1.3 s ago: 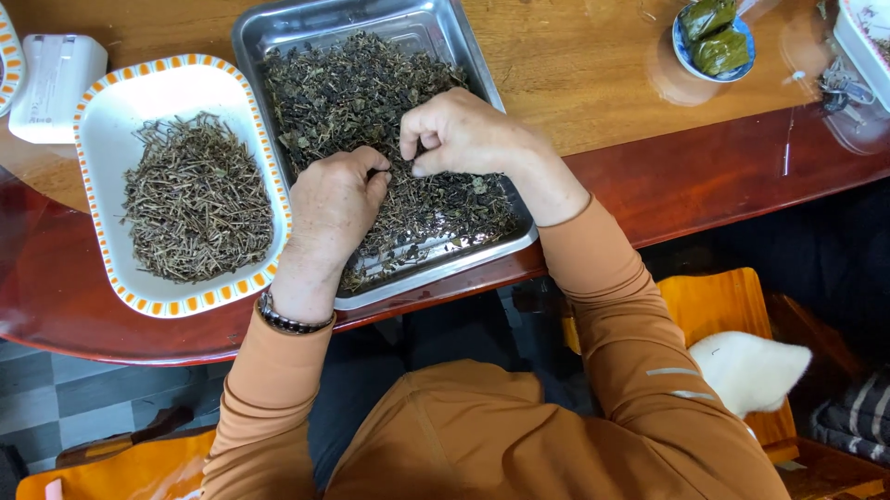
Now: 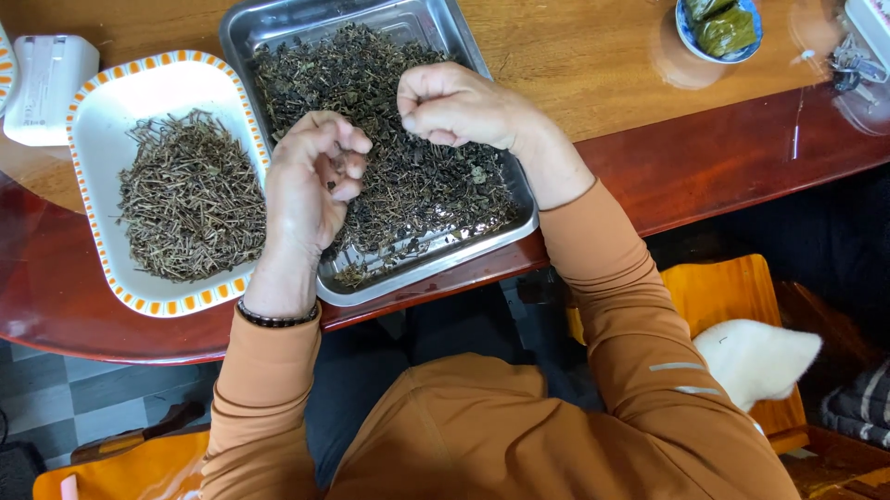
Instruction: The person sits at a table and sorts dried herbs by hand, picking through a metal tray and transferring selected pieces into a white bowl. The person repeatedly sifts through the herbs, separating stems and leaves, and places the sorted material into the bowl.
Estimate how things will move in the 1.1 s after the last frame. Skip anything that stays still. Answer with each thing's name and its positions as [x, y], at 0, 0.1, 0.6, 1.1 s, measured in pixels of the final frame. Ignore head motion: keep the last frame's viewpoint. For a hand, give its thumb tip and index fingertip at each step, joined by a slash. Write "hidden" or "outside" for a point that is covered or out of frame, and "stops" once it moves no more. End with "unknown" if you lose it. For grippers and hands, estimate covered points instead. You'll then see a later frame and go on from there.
small dried herb stem: [405, 125] [408, 120] [406, 116] [407, 107]
left hand: [343, 134]/[348, 131] [360, 132]/[364, 136] [361, 145]/[367, 133] [376, 161]/[372, 147]
right hand: [410, 126]/[415, 127] [410, 121]/[418, 119] [408, 117]/[416, 114] [405, 97]/[413, 107]

